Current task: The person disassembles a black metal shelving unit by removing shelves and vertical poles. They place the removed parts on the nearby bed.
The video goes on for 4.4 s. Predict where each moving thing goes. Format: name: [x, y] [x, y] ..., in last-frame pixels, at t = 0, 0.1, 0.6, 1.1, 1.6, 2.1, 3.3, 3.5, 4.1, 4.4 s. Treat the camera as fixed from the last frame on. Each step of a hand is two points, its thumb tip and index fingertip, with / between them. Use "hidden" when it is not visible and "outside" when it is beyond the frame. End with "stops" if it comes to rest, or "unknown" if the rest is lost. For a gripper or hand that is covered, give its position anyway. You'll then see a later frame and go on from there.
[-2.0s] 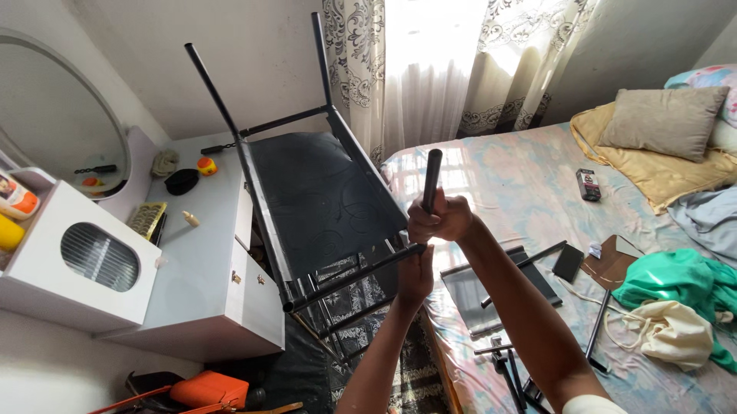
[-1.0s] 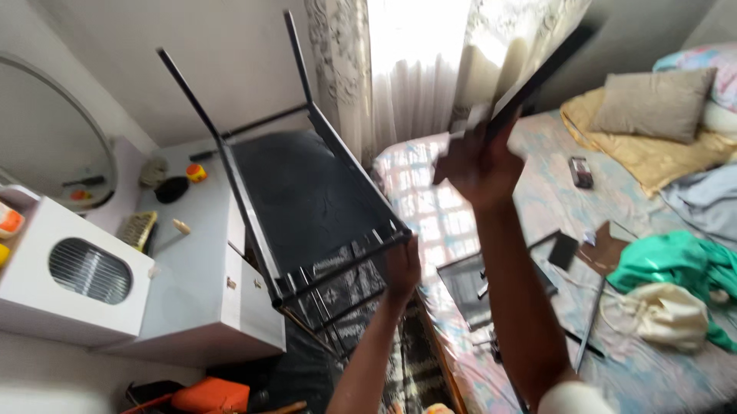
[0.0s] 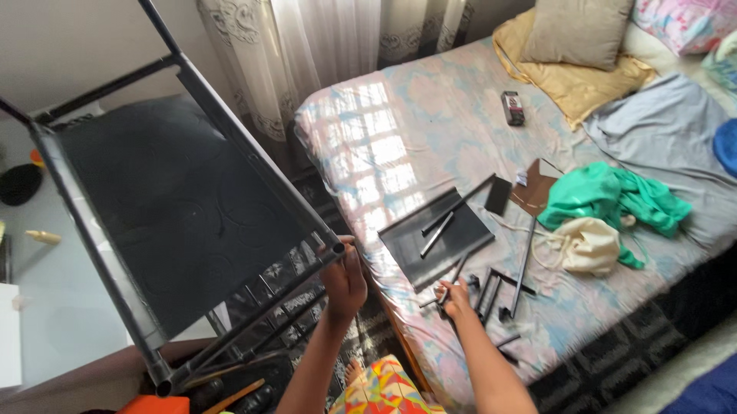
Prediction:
black metal shelving unit: [190, 224] [187, 228] [229, 236] [221, 244] [237, 247] [244, 237] [233, 208] [219, 201] [244, 218] [253, 220]
black metal pole: [11, 109] [11, 109] [11, 109] [11, 109] outside outside outside outside [12, 268] [36, 278]
black metal pole: [159, 23] [159, 23] [159, 23] [159, 23] [141, 8] [134, 4] outside outside outside outside
left hand: [351, 250]/[355, 245] [350, 251]/[356, 248] [367, 247]/[368, 247] [341, 321]/[325, 309] [177, 359]/[203, 331] [200, 339]/[236, 336] [111, 266]/[40, 275] [93, 248]/[13, 249] [117, 314]/[105, 296] [133, 322]/[128, 310]
right hand: [444, 276]/[450, 273] [451, 271]/[460, 267] [400, 271]/[394, 272] [358, 234]/[337, 224] [360, 242]/[345, 230] [362, 223]/[356, 204] [333, 223]/[346, 195] [331, 210]/[351, 198] [365, 169]/[365, 165] [369, 168]/[369, 164]

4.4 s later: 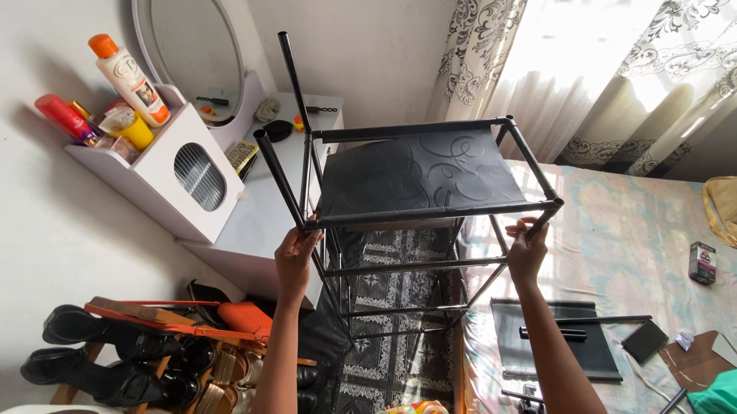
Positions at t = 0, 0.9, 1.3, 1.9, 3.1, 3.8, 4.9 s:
black metal pole: [282, 181] [282, 185] [285, 186] [290, 189] [297, 191] [286, 189] [306, 192]
black metal pole: [295, 82] [284, 95] stops
right hand: [522, 223]/[523, 219] [354, 219]/[349, 212] [271, 209]/[270, 198] [281, 200]/[266, 203] [294, 191]/[277, 217] [274, 206]/[268, 192] [302, 194]/[290, 180]

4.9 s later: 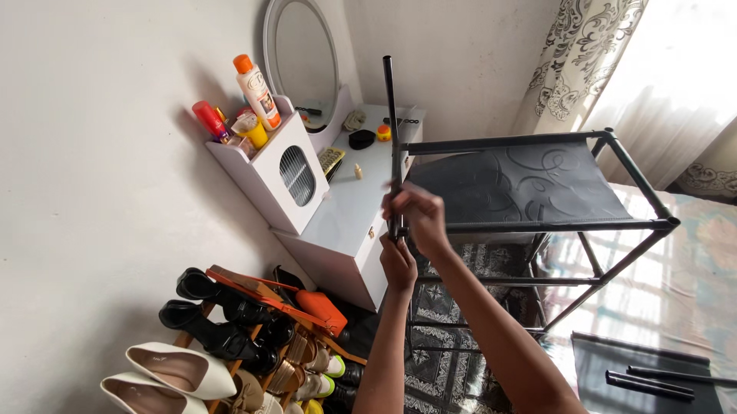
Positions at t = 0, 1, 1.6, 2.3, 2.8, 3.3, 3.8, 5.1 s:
black metal shelving unit: [512, 219] [492, 213] [518, 221] [518, 221] [494, 223] [488, 222] [478, 220] [504, 226]
black metal pole: [396, 190] outside hidden hidden hidden hidden hidden hidden
left hand: [399, 239]/[394, 236] [415, 271]/[384, 261] [510, 325]/[502, 298] [369, 194]/[356, 174] [401, 140]/[403, 129] [404, 136]/[397, 138] [388, 131]/[400, 137] [407, 157]/[405, 149]
right hand: [403, 189]/[393, 176] outside outside [433, 252]/[431, 238] [382, 230]/[391, 209] [391, 232]/[387, 216] [379, 233]/[382, 222] [389, 136]/[410, 128]

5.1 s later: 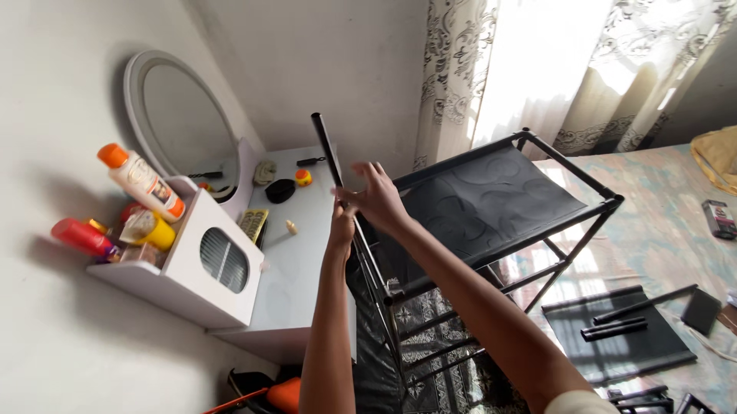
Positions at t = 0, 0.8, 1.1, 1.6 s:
right hand: [338, 193]/[356, 176] [327, 176]/[334, 169] [327, 178]/[336, 171] [335, 176]/[334, 165]

